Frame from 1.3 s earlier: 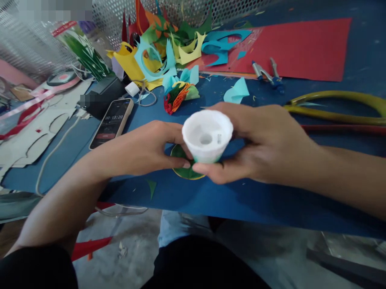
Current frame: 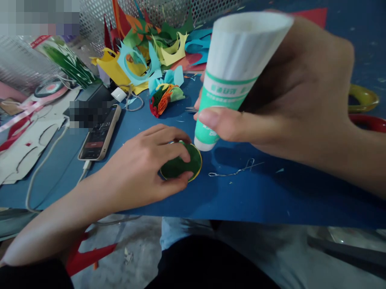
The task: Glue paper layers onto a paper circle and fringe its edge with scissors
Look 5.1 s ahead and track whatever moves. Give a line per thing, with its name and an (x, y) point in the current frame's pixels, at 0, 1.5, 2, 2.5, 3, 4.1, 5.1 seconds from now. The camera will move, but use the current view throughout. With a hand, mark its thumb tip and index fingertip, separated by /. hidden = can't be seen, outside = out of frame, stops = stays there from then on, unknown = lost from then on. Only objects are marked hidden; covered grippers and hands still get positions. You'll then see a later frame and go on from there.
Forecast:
white and green glue stick: (229, 84) (226, 85) (229, 84) (227, 86) (231, 79) hidden outside
left hand: (189, 170)/(189, 165) (193, 177)/(187, 174) (192, 174)/(185, 178) (184, 169)/(184, 171) (194, 178)/(192, 170) (164, 127)/(178, 127) (161, 126)/(176, 126)
right hand: (201, 104)/(207, 66) (198, 104)/(193, 67) (196, 106)/(202, 61) unknown

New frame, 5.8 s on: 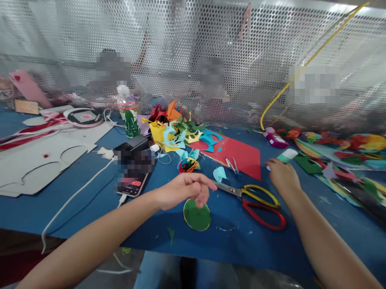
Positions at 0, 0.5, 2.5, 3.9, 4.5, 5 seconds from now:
layered green, yellow and red paper circle: (197, 214) (197, 214) (200, 160) (206, 174) (208, 174) (210, 174)
scissors with red and yellow handles: (244, 196) (244, 196) (235, 193) (241, 206) (245, 202) (244, 203)
left hand: (203, 184)/(213, 193) (205, 207)/(211, 199) (213, 156)/(204, 151) (219, 167)/(214, 165) (221, 167)/(215, 163) (224, 169)/(219, 166)
right hand: (260, 165)/(261, 161) (258, 172)/(258, 168) (236, 198)/(217, 197) (229, 193)/(231, 219) (224, 193)/(230, 214) unknown

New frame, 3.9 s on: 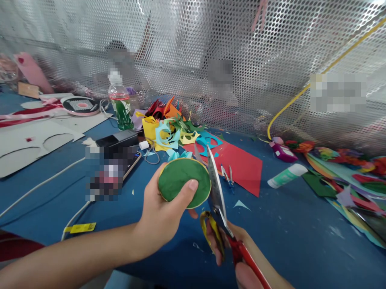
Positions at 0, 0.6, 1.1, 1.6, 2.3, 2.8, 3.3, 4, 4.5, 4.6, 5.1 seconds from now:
layered green, yellow and red paper circle: (184, 183) (187, 183) (189, 185) (189, 185) (191, 178) (189, 183) (193, 180) (190, 178) stops
scissors with red and yellow handles: (226, 226) (231, 223) (231, 224) (230, 225) (232, 222) (232, 222) (233, 222) (234, 223) (231, 222) (231, 223) (234, 226)
left hand: (197, 178)/(192, 174) (199, 178)/(194, 172) (203, 182)/(197, 177) (204, 180)/(199, 175) (201, 180)/(198, 180) (204, 185)/(200, 179) (204, 184)/(203, 183) (201, 182)/(197, 185) (200, 183)/(197, 191) (200, 183)/(199, 192) (200, 183)/(201, 187)

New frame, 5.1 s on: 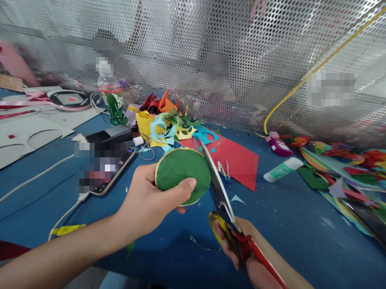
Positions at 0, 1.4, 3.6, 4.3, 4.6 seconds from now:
layered green, yellow and red paper circle: (183, 177) (186, 170) (184, 174) (196, 192) (203, 213)
scissors with red and yellow handles: (230, 222) (232, 215) (229, 219) (234, 214) (239, 209)
left hand: (195, 180)/(196, 184) (196, 183)/(193, 176) (191, 185)/(183, 191) (188, 183)/(208, 178) (195, 199)/(210, 191)
right hand: (205, 211)/(213, 231) (212, 209)/(219, 230) (217, 220)/(212, 240) unknown

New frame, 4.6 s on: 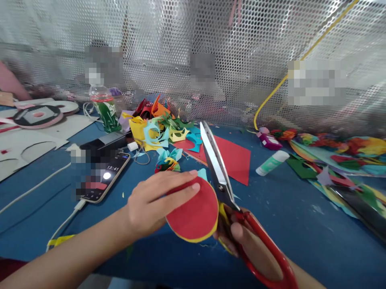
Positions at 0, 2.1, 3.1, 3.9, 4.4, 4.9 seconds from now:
layered green, yellow and red paper circle: (192, 210) (182, 181) (179, 178) (176, 178) (176, 178) (176, 175)
scissors with red and yellow handles: (229, 204) (224, 213) (225, 212) (225, 212) (227, 214) (223, 210)
left hand: (185, 197)/(198, 188) (193, 186)/(183, 169) (188, 180)/(176, 175) (187, 179)/(175, 172) (188, 183)/(174, 172) (183, 179)/(177, 166)
right hand: (231, 222)/(206, 222) (217, 223)/(203, 217) (211, 227)/(210, 224) (209, 200)/(202, 218) (212, 217)/(215, 225) (202, 200)/(202, 220)

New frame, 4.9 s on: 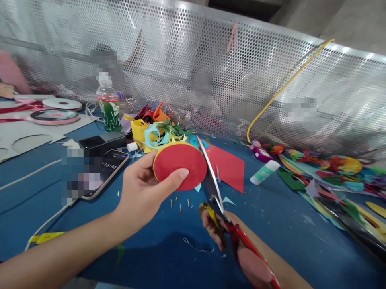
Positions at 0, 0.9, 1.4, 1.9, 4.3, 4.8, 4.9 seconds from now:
layered green, yellow and red paper circle: (180, 167) (178, 172) (177, 170) (180, 171) (176, 173) (170, 170) (170, 171)
left hand: (186, 170)/(182, 159) (188, 174)/(185, 166) (186, 171)/(183, 165) (184, 170)/(184, 154) (187, 169)/(181, 158) (180, 163)/(171, 155) (181, 163)/(169, 155)
right hand: (200, 201)/(199, 225) (205, 206)/(206, 225) (206, 209)/(211, 227) (201, 217)/(193, 219) unknown

